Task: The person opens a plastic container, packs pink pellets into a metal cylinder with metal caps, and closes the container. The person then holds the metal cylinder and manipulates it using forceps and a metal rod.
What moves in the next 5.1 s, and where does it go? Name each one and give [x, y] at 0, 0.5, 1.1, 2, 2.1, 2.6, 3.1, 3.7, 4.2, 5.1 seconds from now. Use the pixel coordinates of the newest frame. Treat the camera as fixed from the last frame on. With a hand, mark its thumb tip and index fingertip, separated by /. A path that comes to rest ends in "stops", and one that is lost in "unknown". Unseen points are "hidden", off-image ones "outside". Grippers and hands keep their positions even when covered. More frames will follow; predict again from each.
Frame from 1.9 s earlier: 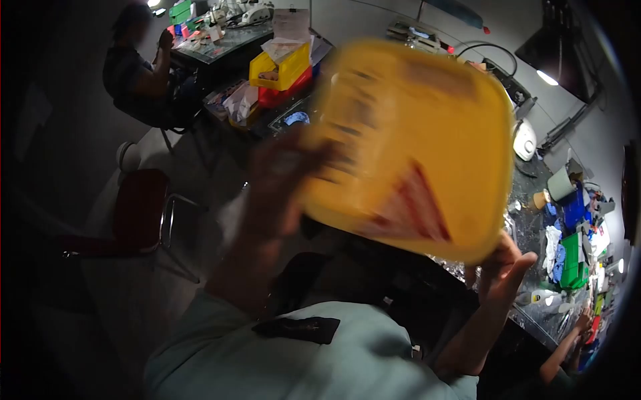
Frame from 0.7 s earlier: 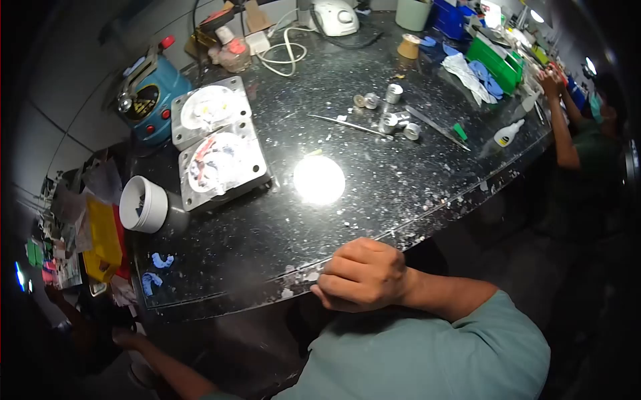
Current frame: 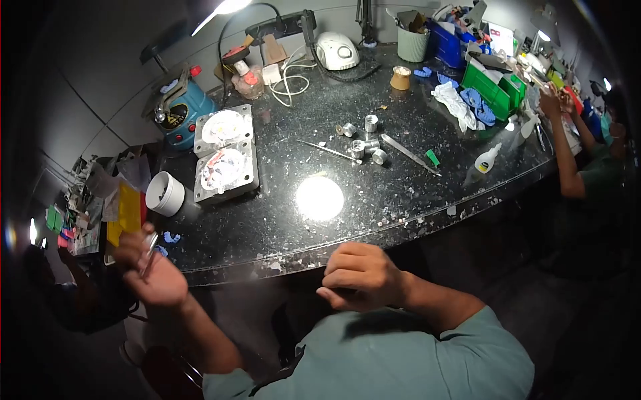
long metal cylinder: [148, 250] hidden hidden hidden hidden hidden hidden hidden [302, 134] [295, 136]
steel scissors-style forceps: hidden hidden hidden outside outside [445, 26] [441, 45] [383, 17] [331, 69] [315, 79]
white and purple toothbrush: hidden [395, 17] [395, 17] [407, 5] [410, 5] [449, 47] [447, 55] [391, 39] [325, 96] [316, 100]
left hand: [133, 264]/[140, 264] [274, 132]/[273, 151] [296, 158]/[299, 173] [285, 150]/[291, 164] [285, 147]/[291, 162] [280, 141]/[285, 159] [277, 142]/[283, 158] [311, 129]/[304, 127] [327, 123]/[320, 124] [321, 124]/[314, 124]
right hand: [322, 289]/[331, 285] [439, 218]/[445, 221] [411, 22]/[423, 22] outside outside [459, 15]/[454, 19] [447, 28]/[450, 30] outside [357, 69]/[351, 75] [336, 92]/[329, 92]

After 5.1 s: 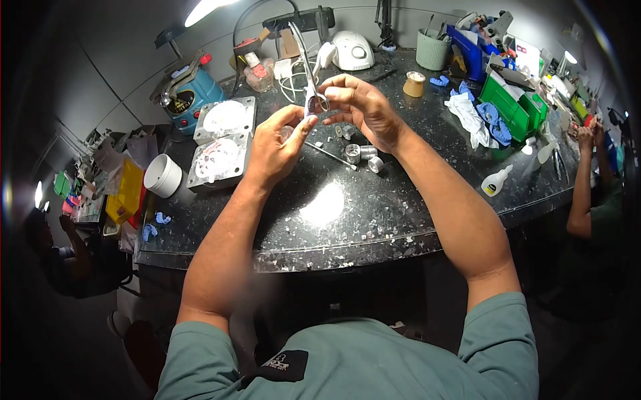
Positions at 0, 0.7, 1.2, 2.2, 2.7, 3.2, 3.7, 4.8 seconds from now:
long metal cylinder: [286, 133] [296, 137] [290, 135] [278, 131] [288, 133] [280, 124] [274, 121] hidden
steel scissors-style forceps: [309, 75] [328, 70] [321, 76] [370, 80] [368, 81] [423, 77] [458, 74] [294, 134]
white and purple toothbrush: [312, 98] [322, 110] [315, 104] [298, 99] [314, 104] [393, 59] [426, 74] [426, 74]
left hand: [314, 123]/[309, 122] [322, 128]/[317, 129] [315, 124]/[314, 129] [302, 113]/[305, 125] [315, 118]/[310, 116] [277, 119]/[295, 103] [262, 105]/[271, 105] [283, 106]/[298, 113]
right hand: [329, 90]/[324, 90] [325, 104]/[325, 103] [329, 97]/[329, 114] [359, 69]/[348, 75] [340, 75]/[336, 74] [409, 51]/[406, 57] [462, 61]/[447, 52] [302, 129]/[296, 123]

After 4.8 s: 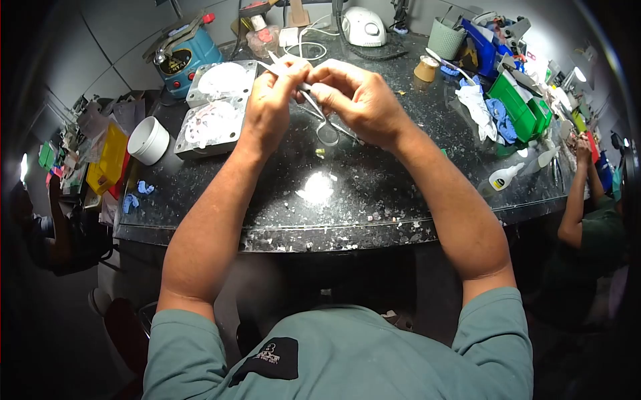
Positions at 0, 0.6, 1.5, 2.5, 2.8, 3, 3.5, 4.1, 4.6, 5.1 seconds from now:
long metal cylinder: hidden [159, 194] hidden hidden hidden hidden hidden [156, 299] [177, 238] [218, 159]
steel scissors-style forceps: [306, 98] [167, 254] [179, 249] [175, 280] [175, 291] [181, 304] [191, 309] [140, 314] [274, 87] [312, 85]
bunch of short metal caps: hidden [366, 116] [296, 312] [277, 256] [262, 302] [216, 287] [186, 271] hidden hidden hidden
grey drawer: hidden hidden [195, 237] [173, 251] [166, 256] [166, 266] [173, 268] hidden hidden hidden
left hand: [298, 65]/[312, 76] [113, 228]/[142, 225] [170, 242]/[172, 241] [171, 258]/[171, 252] [166, 284]/[166, 280] [173, 298]/[172, 291] [182, 303]/[177, 295] [138, 305]/[135, 278] [273, 50]/[290, 47] [320, 60]/[323, 49]
right hand: [316, 94]/[309, 87] [359, 122]/[360, 105] [284, 302]/[279, 310] [263, 222]/[250, 241] [202, 292]/[204, 300] [166, 273]/[172, 285] [223, 291]/[224, 297] [245, 333]/[233, 314] [302, 131]/[301, 92] [327, 124]/[334, 105]

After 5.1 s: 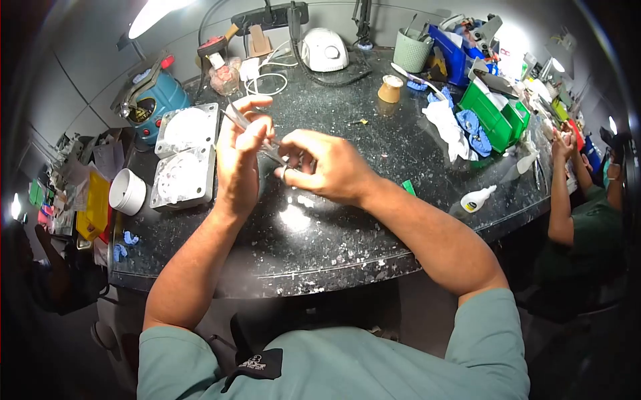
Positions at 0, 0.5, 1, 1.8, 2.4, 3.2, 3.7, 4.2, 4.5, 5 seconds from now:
long metal cylinder: [188, 219] [228, 139] [232, 136] [233, 133] [240, 122] [235, 124] [249, 129] [250, 132] [248, 130] [254, 132]
steel scissors-style forceps: [260, 143] [296, 139] [301, 122] [286, 148] [283, 153] [279, 157] [288, 159] [292, 155] [294, 156] [297, 163]
left hand: [260, 122]/[267, 102] [209, 127]/[214, 127] [223, 119]/[235, 128] [231, 124]/[240, 134] [239, 130]/[239, 113] [263, 127]/[247, 139] [263, 133]/[249, 136] [263, 140]/[250, 143] [268, 148]/[249, 154] [276, 148]/[268, 146]
right hand: [281, 178]/[287, 155] [282, 176]/[303, 150] [285, 167]/[298, 148] [284, 191]/[294, 170] [290, 192]/[303, 182] [293, 189]/[318, 189] [285, 200]/[318, 183] [290, 195]/[319, 184] [296, 192]/[327, 182] [292, 212]/[323, 175]

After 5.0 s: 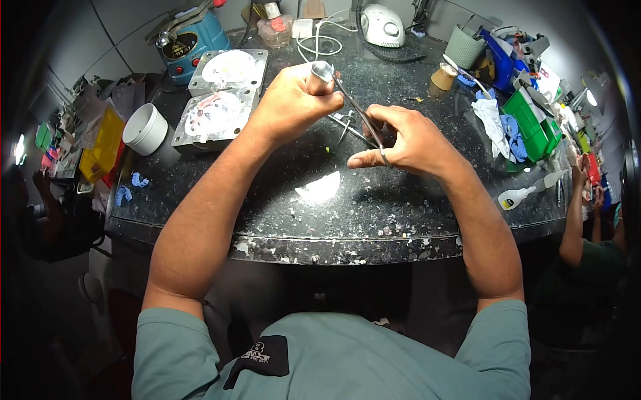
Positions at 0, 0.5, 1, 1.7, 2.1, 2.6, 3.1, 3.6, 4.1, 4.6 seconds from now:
long metal cylinder: [320, 77] [336, 97] [318, 88] [334, 77] [331, 70] [345, 88] [327, 84] [336, 78] [333, 90] [327, 75]
steel scissors-style forceps: [363, 118] [362, 118] [365, 119] [378, 98] [375, 105] [378, 113] [375, 106] [378, 111] [373, 110] [379, 101]
left hand: [342, 99]/[332, 95] [348, 120]/[335, 118] [328, 125]/[318, 120] [313, 65]/[340, 96] [317, 69]/[338, 89] [349, 101]/[335, 99] [316, 72]/[315, 111] [338, 64]/[344, 93] [337, 70]/[333, 108] [329, 57]/[342, 82]
right hand: [351, 169]/[384, 139] [350, 175]/[385, 142] [360, 165]/[387, 149] [358, 152]/[387, 136] [354, 157]/[384, 138] [357, 165]/[371, 136] [367, 154]/[396, 141] [356, 164]/[375, 132] [353, 166]/[388, 139] [362, 141]/[398, 138]

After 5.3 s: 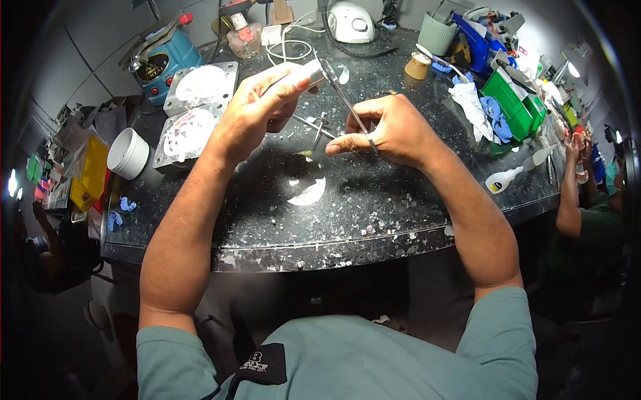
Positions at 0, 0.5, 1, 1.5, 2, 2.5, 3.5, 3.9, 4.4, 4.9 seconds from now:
long metal cylinder: [301, 81] [291, 83] [296, 93] [297, 79] [312, 88] [297, 82] [311, 86] [298, 72] [287, 69] [305, 85]
left hand: [304, 79]/[313, 90] [280, 62]/[300, 100] [288, 70]/[294, 112] [295, 70]/[299, 69] [316, 85]/[321, 74] [289, 66]/[305, 82] [320, 92]/[319, 72] [295, 66]/[306, 69] [289, 63]/[298, 59] [315, 87]/[316, 73]
right hand: [330, 154]/[366, 143] [332, 161]/[365, 143] [327, 158]/[368, 139] [329, 149]/[364, 140] [329, 156]/[351, 135] [329, 155]/[366, 144] [330, 158]/[357, 138] [331, 144]/[372, 140] [325, 154]/[360, 144] [324, 161]/[345, 140]

